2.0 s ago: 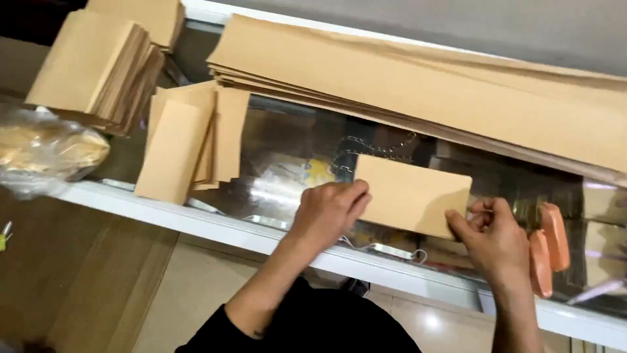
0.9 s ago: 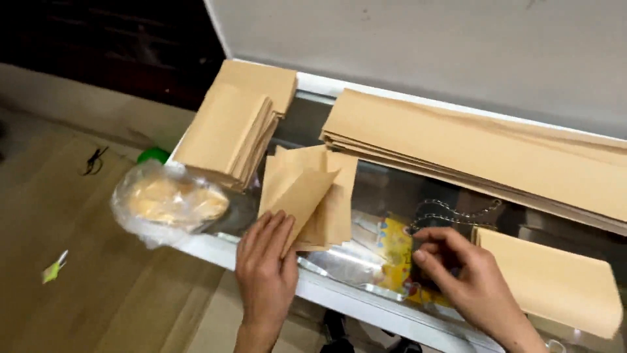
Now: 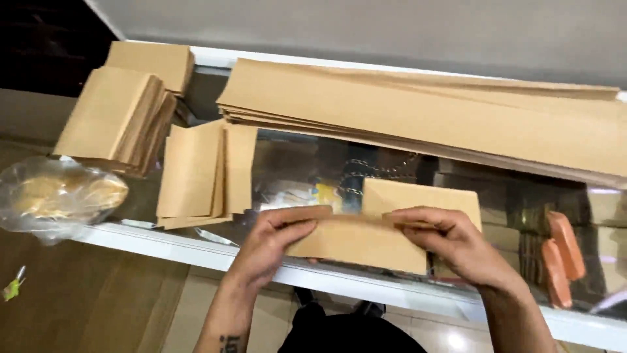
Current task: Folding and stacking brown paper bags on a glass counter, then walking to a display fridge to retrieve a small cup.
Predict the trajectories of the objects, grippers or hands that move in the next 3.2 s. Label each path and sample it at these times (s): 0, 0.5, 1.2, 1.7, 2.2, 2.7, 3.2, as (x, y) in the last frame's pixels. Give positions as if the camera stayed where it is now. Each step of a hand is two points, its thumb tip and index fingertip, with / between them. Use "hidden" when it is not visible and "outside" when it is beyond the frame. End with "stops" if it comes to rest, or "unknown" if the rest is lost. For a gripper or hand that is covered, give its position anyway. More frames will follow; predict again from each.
brown paper sheet: (358, 242) (414, 228) (430, 224) (428, 212) (417, 217) stops
left hand: (316, 227)/(324, 210) (370, 217)/(373, 203) (376, 205)/(383, 189) (383, 202)/(359, 214) (378, 207)/(362, 214) (428, 251)/(437, 227) (432, 250)/(436, 231)
right hand: (408, 234)/(389, 219) (460, 232)/(446, 218) (487, 218)/(478, 208) (475, 204)/(495, 233) (459, 213)/(472, 229) (458, 215)/(476, 215) (473, 212)/(474, 192)

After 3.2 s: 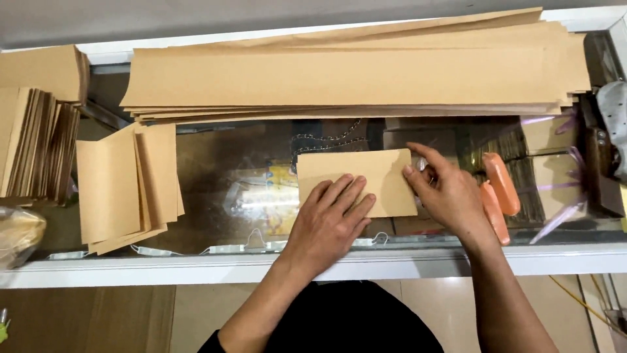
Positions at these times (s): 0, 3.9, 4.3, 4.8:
brown paper sheet: (109, 186) hidden (151, 184) (163, 193)
right hand: (408, 171)/(409, 149) (342, 182)/(339, 173) (332, 190)/(328, 182) (304, 194)/(302, 186)

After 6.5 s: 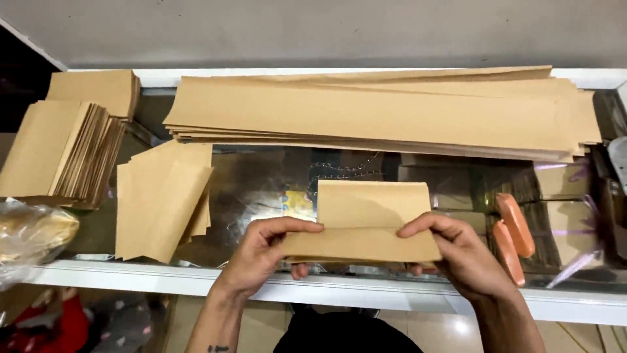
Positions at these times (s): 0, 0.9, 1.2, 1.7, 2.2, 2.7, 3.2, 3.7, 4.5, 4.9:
brown paper sheet: (361, 244) (376, 211) (373, 213) stops
brown paper sheet: (162, 211) (162, 211) (162, 211) (162, 211) (162, 211) (162, 211) (161, 206) (166, 193) (266, 220) (316, 150)
left hand: (306, 243)/(319, 229) (333, 219)/(318, 232) (333, 221)/(318, 233) (337, 220)/(314, 222) (337, 225)/(335, 211) (327, 218)/(328, 205) (188, 227)/(183, 215) (133, 237)/(143, 217) (178, 249)/(184, 228) outside/(64, 283)
right hand: (418, 233)/(402, 235) (426, 216)/(438, 236) (421, 220)/(433, 237) (417, 221)/(432, 217) (418, 221)/(417, 201) (399, 208)/(395, 205) (315, 218)/(310, 214) (225, 214)/(227, 197) (281, 208)/(286, 207) (333, 157)/(350, 167)

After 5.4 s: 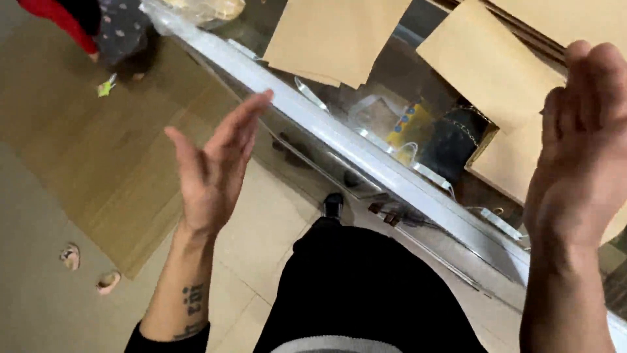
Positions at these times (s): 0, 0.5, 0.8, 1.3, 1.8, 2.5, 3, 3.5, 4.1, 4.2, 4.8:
brown paper sheet: (490, 64) (490, 64) (490, 64) (490, 64) (490, 64) (490, 64) (490, 64) (466, 75) (458, 108) (476, 123) (520, 193)
left hand: (170, 135)/(260, 96) (141, 225)/(182, 182) (179, 245)/(207, 212) (209, 264)/(230, 241) (225, 161)/(239, 158) (166, 131)/(202, 95) (327, 24)/(353, 3) (423, 80)/(440, 60) (436, 77)/(442, 68) (448, 82)/(452, 74) (487, 151)/(498, 139)
right hand: (620, 103)/(596, 51) (455, 152)/(411, 85) (420, 149)/(385, 81) (356, 190)/(331, 137) (394, 132)/(374, 105) (434, 149)/(417, 121) (493, 70)/(518, 36) (483, 78)/(520, 62) (513, 92)/(522, 98) (535, 114)/(534, 114) (583, 209)/(586, 215)

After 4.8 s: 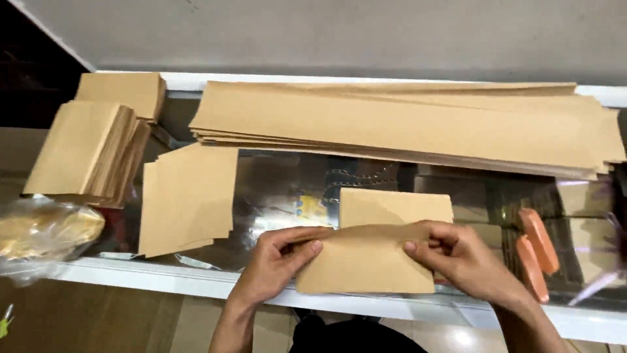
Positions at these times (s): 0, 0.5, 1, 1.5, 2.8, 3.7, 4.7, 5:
brown paper sheet: (365, 259) (388, 283) (396, 282) (405, 222) (394, 220) stops
brown paper sheet: (188, 201) (188, 201) (188, 201) (188, 201) (188, 201) (189, 201) (215, 233) (284, 256)
left hand: (320, 248)/(327, 230) (338, 263)/(342, 247) (327, 278)/(360, 265) (358, 221)/(335, 239) (402, 240)/(396, 227) (218, 238)/(212, 212) (203, 249)/(205, 230) (231, 241)/(220, 233)
right hand: (407, 248)/(411, 251) (440, 275)/(425, 246) (471, 281)/(440, 281) (453, 225)/(473, 251) (441, 227)/(442, 199) (262, 227)/(257, 223) (270, 228)/(263, 217) (327, 235)/(313, 229)

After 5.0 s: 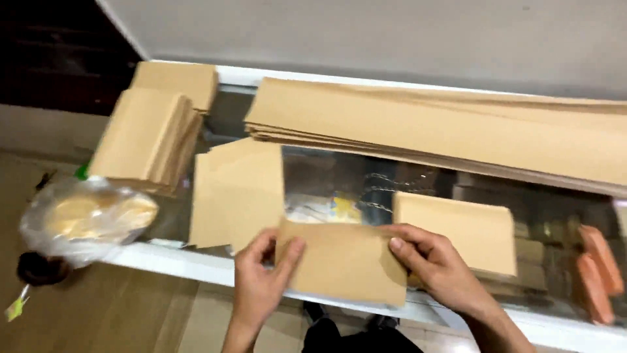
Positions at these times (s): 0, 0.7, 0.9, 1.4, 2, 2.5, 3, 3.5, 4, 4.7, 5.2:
brown paper sheet: (343, 262) (462, 227) (460, 231) (454, 236) (456, 236) (456, 236) (456, 236) (456, 236) hidden hidden hidden
brown paper sheet: (250, 191) (250, 191) (250, 191) (250, 191) (250, 191) (251, 198) (280, 235) (432, 233) (456, 234) (452, 236) (458, 237)
left hand: (298, 243)/(284, 234) (410, 220)/(395, 228) (411, 224)/(397, 233) (419, 230)/(397, 228) (292, 226)/(279, 218) (265, 249)/(265, 236) (250, 238)/(245, 231) (380, 227)/(366, 242) (412, 228)/(394, 235) (410, 232)/(392, 239) (409, 228)/(393, 225)
right hand: (392, 244)/(373, 236) (510, 233)/(518, 249) (508, 236)/(514, 252) (494, 241)/(513, 247) (549, 226)/(552, 239) (384, 224)/(383, 226) (354, 241)/(384, 177) (485, 240)/(503, 261) (509, 246)/(514, 260) (494, 249)/(510, 265) (515, 246)/(513, 239)

